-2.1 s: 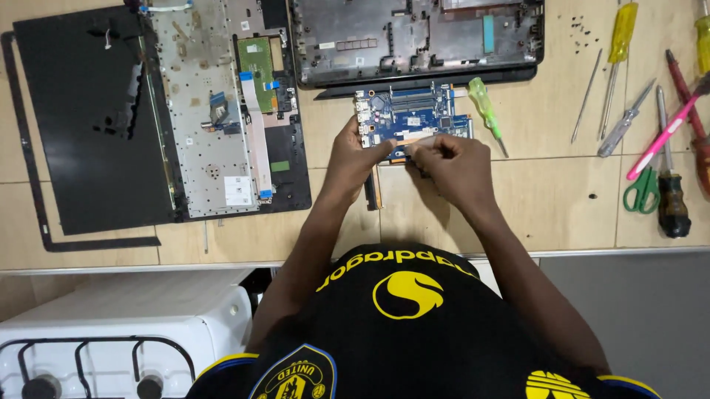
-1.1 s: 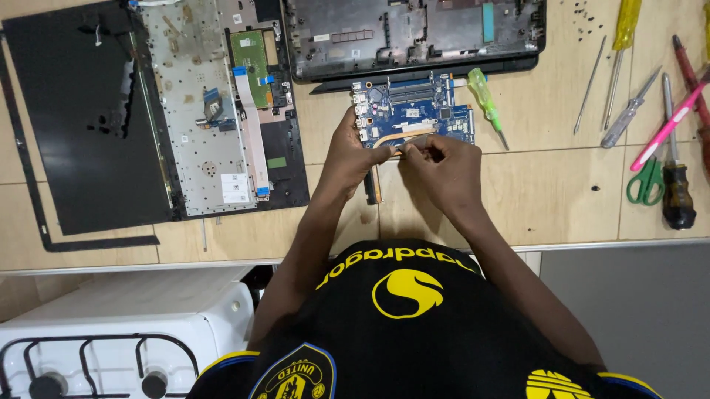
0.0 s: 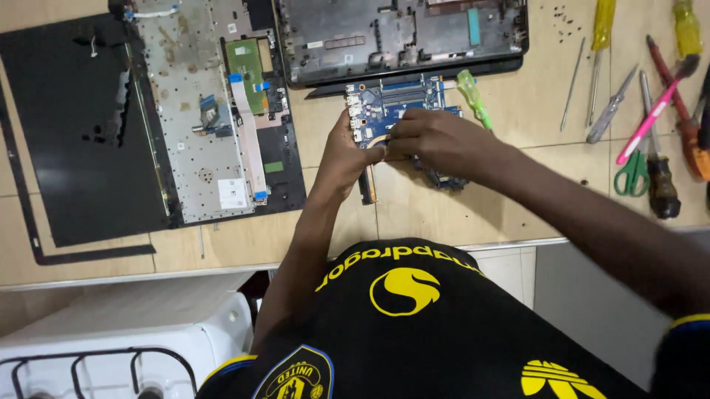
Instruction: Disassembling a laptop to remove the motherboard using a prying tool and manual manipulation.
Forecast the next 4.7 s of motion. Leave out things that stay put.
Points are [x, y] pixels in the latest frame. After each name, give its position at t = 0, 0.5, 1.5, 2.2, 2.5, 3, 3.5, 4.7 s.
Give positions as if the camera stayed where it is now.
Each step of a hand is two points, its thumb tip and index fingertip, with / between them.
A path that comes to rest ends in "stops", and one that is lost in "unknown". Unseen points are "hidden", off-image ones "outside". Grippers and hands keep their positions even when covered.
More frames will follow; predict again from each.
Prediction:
left hand: [377, 147]/[365, 108] [374, 151]/[361, 109] [375, 153]/[359, 113] [390, 150]/[360, 109] [387, 153]/[349, 103] [406, 139]/[400, 112] [434, 124]/[435, 121] [426, 123]/[430, 120]
right hand: [396, 148]/[391, 149] [389, 152]/[387, 135] [400, 146]/[395, 138] [406, 134]/[402, 138] [428, 139]/[432, 126] [451, 139]/[461, 122] [449, 117]/[455, 113] [443, 124]/[450, 120]

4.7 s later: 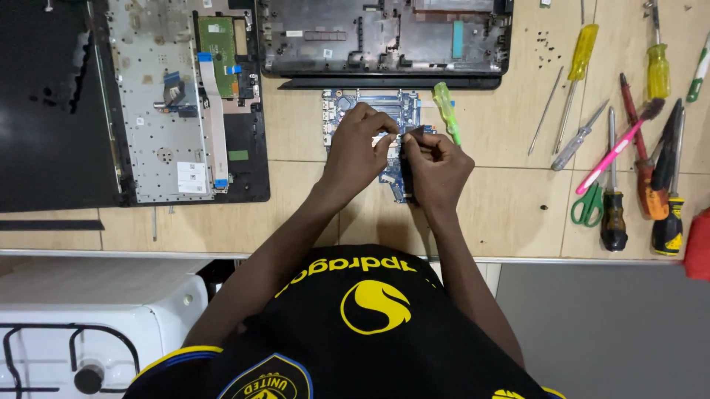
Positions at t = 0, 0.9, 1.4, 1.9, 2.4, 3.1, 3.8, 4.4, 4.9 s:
left hand: [391, 134]/[395, 132] [389, 133]/[395, 131] [390, 135]/[395, 132] [388, 135]/[397, 134] [392, 138]/[398, 131] [408, 141]/[413, 132] [406, 134]/[410, 130] [395, 124]/[397, 132] [401, 126]/[401, 121]
right hand: [409, 137]/[416, 134] [406, 137]/[413, 137] [402, 138]/[404, 137] [410, 137]/[402, 139] [407, 138]/[403, 132] [421, 132]/[409, 133] [400, 135]/[402, 131] [406, 133]/[410, 134] [402, 134]/[404, 136]

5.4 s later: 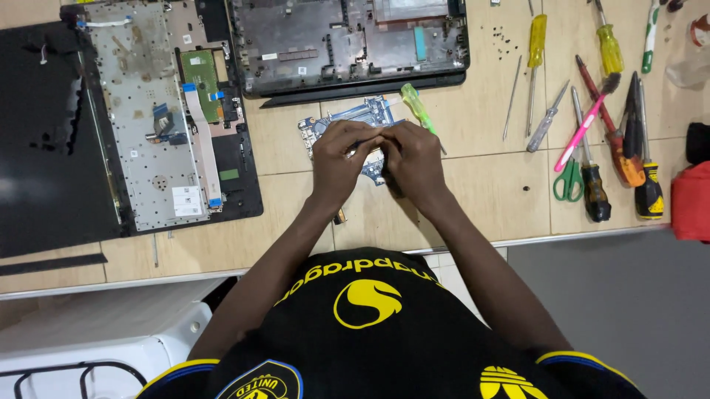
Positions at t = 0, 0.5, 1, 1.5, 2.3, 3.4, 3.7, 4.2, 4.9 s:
small green screwdriver: [422, 115] [422, 115] [422, 115] [422, 115] [422, 115] [432, 111] [438, 135] [420, 158] [420, 154]
left hand: [380, 138]/[379, 128] [384, 143]/[375, 134] [381, 140]/[377, 139] [377, 147]/[376, 141] [372, 168]/[366, 140] [355, 177]/[385, 119] [378, 163]/[384, 140] [378, 158]/[379, 156] [376, 160]/[379, 156]
right hand: [381, 139]/[378, 137] [387, 135]/[385, 140] [385, 136]/[382, 116] [379, 133]/[381, 134] [380, 133]/[379, 131] [430, 118]/[438, 112] [418, 139]/[432, 133] [400, 153]/[405, 152] [397, 152]/[398, 154]

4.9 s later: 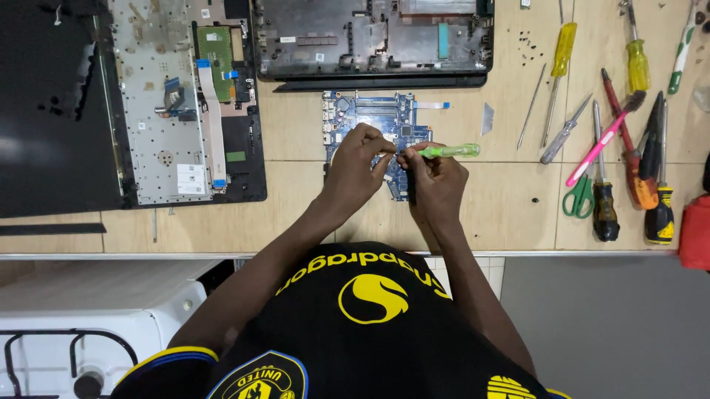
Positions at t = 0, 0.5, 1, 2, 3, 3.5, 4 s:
small green screwdriver: [439, 152] [427, 150] [414, 160] [392, 150] [391, 155] [374, 160] hidden
right hand: [411, 149]/[412, 150] [403, 152]/[406, 152] [412, 154]/[401, 162] [394, 151]/[405, 145] [421, 154]/[401, 144] [404, 162]/[394, 155] [401, 148]/[396, 139]

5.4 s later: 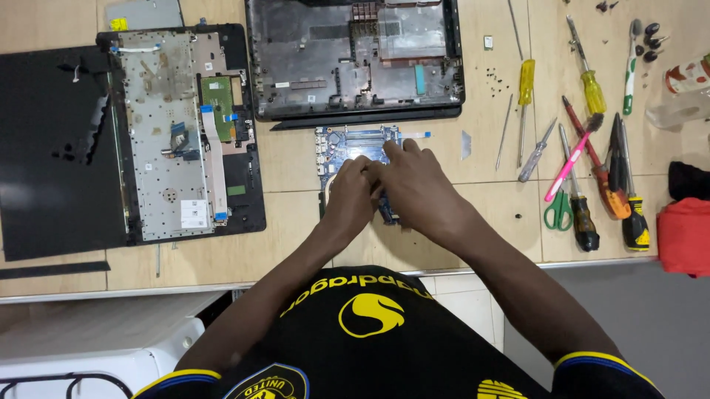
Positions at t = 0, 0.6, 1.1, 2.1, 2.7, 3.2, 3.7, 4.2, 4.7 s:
small green screwdriver: hidden hidden hidden hidden hidden hidden [396, 177] [397, 177] [418, 164]
left hand: [383, 189]/[375, 177] [381, 189]/[374, 178] [381, 184]/[375, 181] [380, 185]/[376, 183] [383, 186]/[379, 181] [382, 183]/[383, 178] [383, 178]/[384, 178] [386, 176]/[382, 176] [378, 161]/[381, 158]
right hand: [395, 192]/[379, 175] [382, 184]/[373, 176] [394, 175]/[409, 172] [392, 193]/[386, 174] [393, 180]/[382, 179] [391, 181]/[384, 177] [399, 178]/[403, 174] [410, 182]/[410, 176] [420, 170]/[421, 159]

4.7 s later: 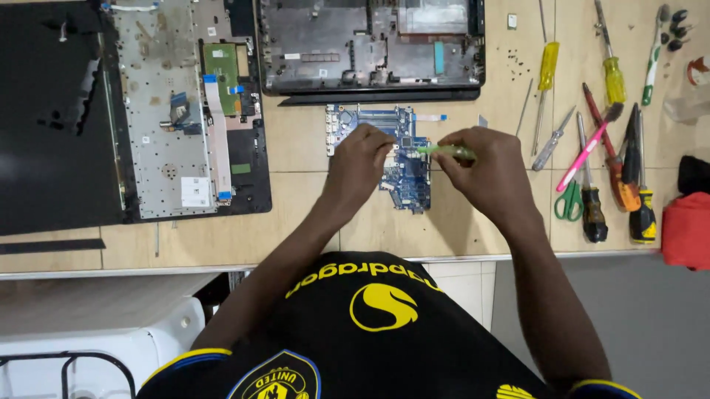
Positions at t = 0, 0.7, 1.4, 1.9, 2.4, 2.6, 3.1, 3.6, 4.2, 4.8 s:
small green screwdriver: [437, 150] [433, 143] [403, 141] hidden hidden hidden hidden [405, 136] hidden hidden
right hand: [439, 156]/[441, 145] [430, 145]/[432, 139] [419, 143]/[410, 132] [415, 143]/[407, 133] [412, 136]/[408, 123] [409, 136]/[415, 125] [414, 138]/[398, 133] [407, 141]/[406, 129] [417, 142]/[404, 136] [412, 137]/[395, 142]

